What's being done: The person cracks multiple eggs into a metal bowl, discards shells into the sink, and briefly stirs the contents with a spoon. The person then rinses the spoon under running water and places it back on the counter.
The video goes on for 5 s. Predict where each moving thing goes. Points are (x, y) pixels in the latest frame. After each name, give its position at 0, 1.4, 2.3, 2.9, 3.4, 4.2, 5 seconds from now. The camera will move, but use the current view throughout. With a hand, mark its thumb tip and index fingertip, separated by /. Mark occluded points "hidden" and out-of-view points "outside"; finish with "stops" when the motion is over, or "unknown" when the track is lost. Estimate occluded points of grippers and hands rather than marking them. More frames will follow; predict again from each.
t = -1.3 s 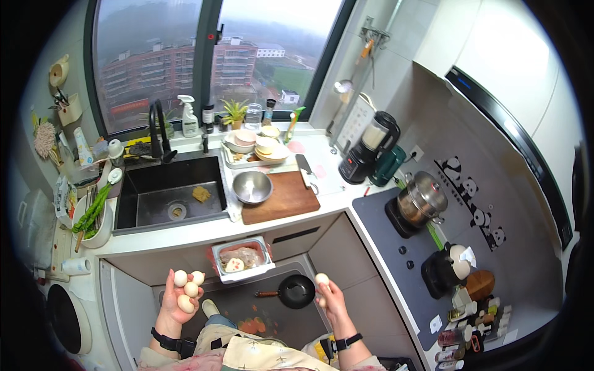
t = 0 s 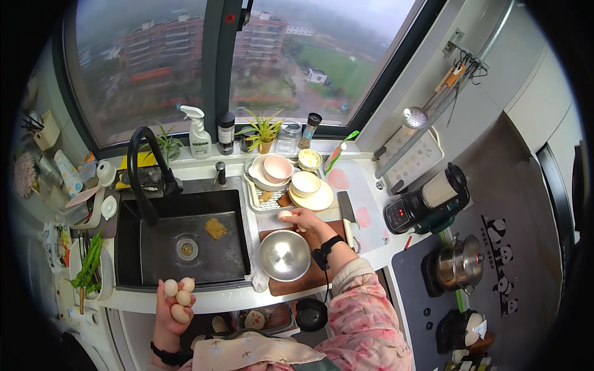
white egg: (171, 288) (226, 264) (239, 266) (244, 260) (257, 259) (277, 253) (282, 250)
cream egg: (187, 284) (242, 265) (270, 268) (259, 266) (285, 261) (287, 276) (291, 262)
pale beige egg: (184, 298) (234, 277) (237, 277) (235, 274) (247, 269) (265, 262) (269, 255)
light tan egg: (180, 313) (225, 291) (226, 287) (223, 284) (235, 278) (251, 271) hidden
left hand: (158, 279)/(178, 286) (214, 255)/(237, 266) (232, 258)/(247, 265) (236, 259)/(246, 263) (253, 255)/(259, 260) (272, 255)/(279, 248) (278, 258)/(278, 245)
right hand: (281, 217)/(284, 219) (292, 223)/(291, 212) (271, 266)/(264, 256) (241, 269)/(246, 258) (279, 261)/(283, 250) (286, 258)/(282, 258) (281, 258)/(289, 246)

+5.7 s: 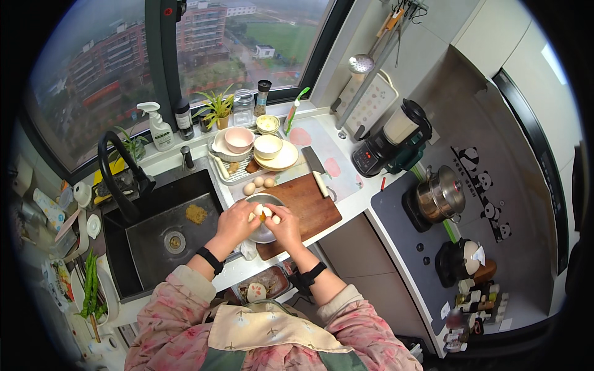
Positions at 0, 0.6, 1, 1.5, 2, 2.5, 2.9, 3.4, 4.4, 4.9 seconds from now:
white egg: (262, 211) (255, 209) (256, 209) (261, 212) (263, 234) (271, 284) hidden hidden hidden hidden
cream egg: (276, 219) hidden hidden hidden (268, 240) (274, 224) (279, 210) (272, 213) stops
pale beige egg: (251, 216) (252, 213) (252, 211) (252, 209) (252, 235) (241, 232) (248, 216) (246, 216) (258, 213) (259, 213)
light tan egg: hidden hidden hidden hidden hidden (231, 245) (240, 236) (238, 232) hidden hidden
left hand: (258, 217)/(257, 206) (248, 218)/(251, 203) (249, 216)/(251, 202) (249, 216)/(251, 205) (265, 243)/(259, 230) (240, 224)/(246, 225) (242, 206)/(254, 212) (247, 206)/(251, 210) (257, 221)/(254, 205) (259, 223)/(256, 205)
right hand: (266, 218)/(267, 205) (281, 218)/(273, 206) (278, 217)/(272, 206) (274, 219)/(271, 208) (270, 248)/(269, 231) (268, 287)/(270, 272) (273, 215)/(280, 202) (269, 212)/(266, 206) (263, 221)/(265, 210) (260, 219)/(262, 208)

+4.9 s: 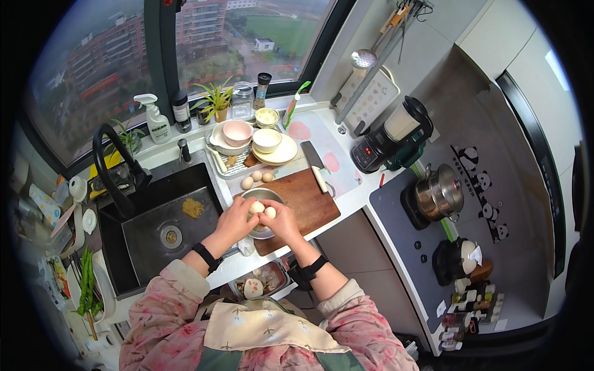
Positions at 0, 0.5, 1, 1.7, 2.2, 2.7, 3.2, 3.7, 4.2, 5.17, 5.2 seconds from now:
cream egg: (270, 212) (274, 213) (275, 219) (275, 216) (281, 211) (275, 220) (278, 275) (283, 240) (253, 214) (270, 201) (271, 198)
pale beige egg: (257, 208) (257, 207) (254, 205) (256, 200) (257, 196) (253, 208) (268, 275) hidden hidden hidden hidden
light tan egg: hidden hidden hidden hidden hidden hidden (256, 276) (242, 242) (243, 233) (244, 215) (243, 215)
left hand: (257, 218)/(254, 200) (250, 218)/(254, 199) (246, 213)/(255, 198) (244, 213)/(253, 199) (245, 206)/(256, 191) (246, 217)/(251, 202) (257, 287)/(256, 275) (234, 216)/(246, 232) (244, 204)/(252, 204) (244, 197)/(256, 198) (238, 191)/(254, 198)
right hand: (258, 214)/(260, 203) (267, 215)/(266, 201) (274, 218)/(269, 203) (273, 217)/(271, 203) (276, 209)/(277, 195) (270, 222)/(272, 212) (270, 282)/(270, 272) (277, 239)/(277, 236) (249, 218)/(257, 201) (265, 208)/(269, 193) (267, 205)/(273, 188)

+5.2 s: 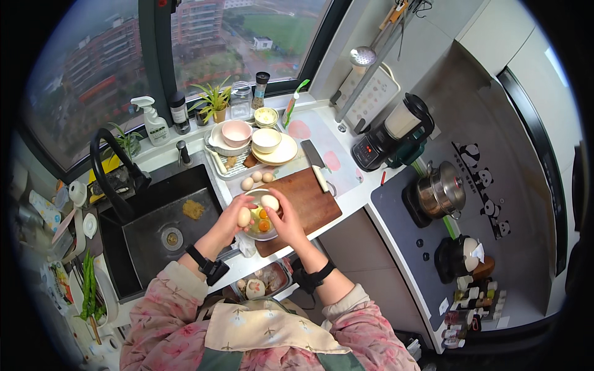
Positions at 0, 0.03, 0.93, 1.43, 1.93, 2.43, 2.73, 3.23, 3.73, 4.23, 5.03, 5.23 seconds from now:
cream egg: (270, 202) (272, 199) (261, 210) (261, 209) (261, 206) (258, 204) (256, 207) (259, 208) (261, 209) (266, 281) hidden hidden
light tan egg: (244, 216) (244, 217) (247, 214) (249, 215) (249, 212) hidden hidden hidden (249, 215) (228, 223) (220, 231) (226, 230)
left hand: (244, 198)/(256, 199) (238, 192)/(255, 199) (258, 218)/(258, 202) (260, 215)/(259, 203) (258, 214)/(259, 200) (249, 211)/(256, 198) (246, 213)/(253, 203) (245, 218)/(251, 208) (260, 218)/(259, 202) (245, 226)/(240, 208) (226, 235)/(223, 222) (232, 229)/(226, 221)
right hand: (266, 209)/(269, 194) (268, 206)/(273, 189) (262, 215)/(262, 203) (262, 216)/(264, 201) (269, 213)/(268, 199) (280, 214)/(272, 197) (279, 215)/(272, 199) (276, 218)/(269, 205) (266, 212)/(263, 206) (263, 290)/(266, 270) (261, 186)/(268, 175) (265, 183)/(269, 176)

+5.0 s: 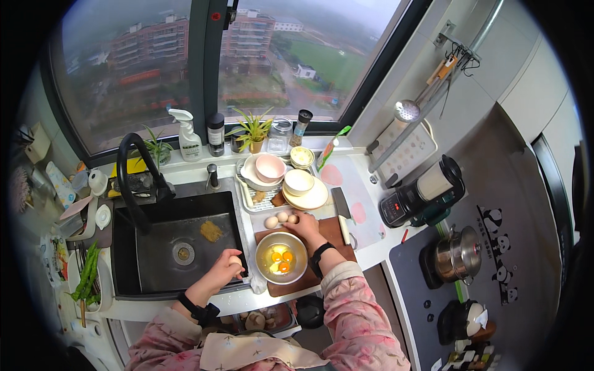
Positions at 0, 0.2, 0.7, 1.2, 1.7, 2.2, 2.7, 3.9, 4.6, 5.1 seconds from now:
light tan egg: (235, 262) (241, 263) (260, 251) (265, 255) (264, 254) (269, 258) (272, 261) hidden hidden (270, 258)
light brown egg: (292, 219) (294, 219) (300, 243) (299, 254) (291, 257) (287, 260) (285, 258) hidden (288, 258) (285, 258)
left hand: (240, 267)/(239, 254) (247, 264)/(243, 253) (257, 245)/(266, 247) (262, 246)/(273, 248) (265, 246)/(274, 248) (279, 266)/(282, 252) (282, 264)/(282, 251) (268, 256)/(275, 250) (266, 259)/(270, 252) (278, 263)/(279, 252)
right hand: (284, 225)/(293, 214) (288, 222)/(294, 215) (296, 252)/(308, 235) (297, 259)/(301, 242) (295, 259)/(291, 244) (291, 259)/(288, 247) (282, 263)/(289, 247) (298, 263)/(293, 246) (292, 266)/(292, 250) (282, 260)/(283, 248)

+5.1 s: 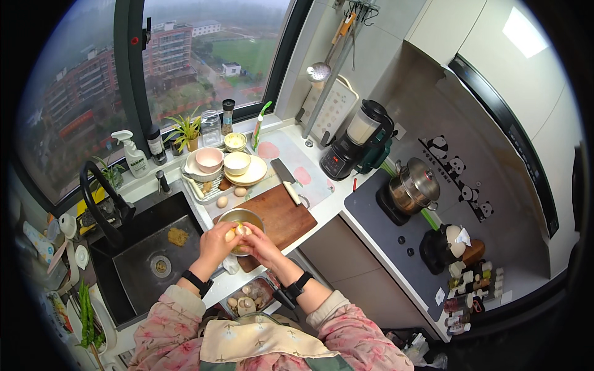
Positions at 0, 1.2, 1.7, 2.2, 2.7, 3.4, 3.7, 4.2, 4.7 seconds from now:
light tan egg: (230, 235) (196, 251) (196, 250) (207, 234) (210, 238) (182, 236) (178, 240) (190, 241) (201, 237)
beige egg: (240, 191) (239, 192) (246, 190) (259, 195) (218, 225) (198, 230) (187, 232) (201, 228) (224, 235)
left hand: (239, 237)/(236, 226) (204, 246)/(201, 245) (204, 246)/(200, 244) (209, 228)/(211, 228) (211, 230)/(216, 227) (189, 230)/(188, 229) (164, 230)/(181, 228) (174, 231)/(194, 232) (214, 240)/(212, 228)
right hand: (242, 235)/(241, 225) (249, 205)/(240, 195) (244, 205)/(241, 197) (256, 209)/(260, 206) (222, 243)/(222, 234) (204, 240)/(202, 221) (193, 240)/(187, 220) (203, 235)/(202, 215) (226, 232)/(218, 228)

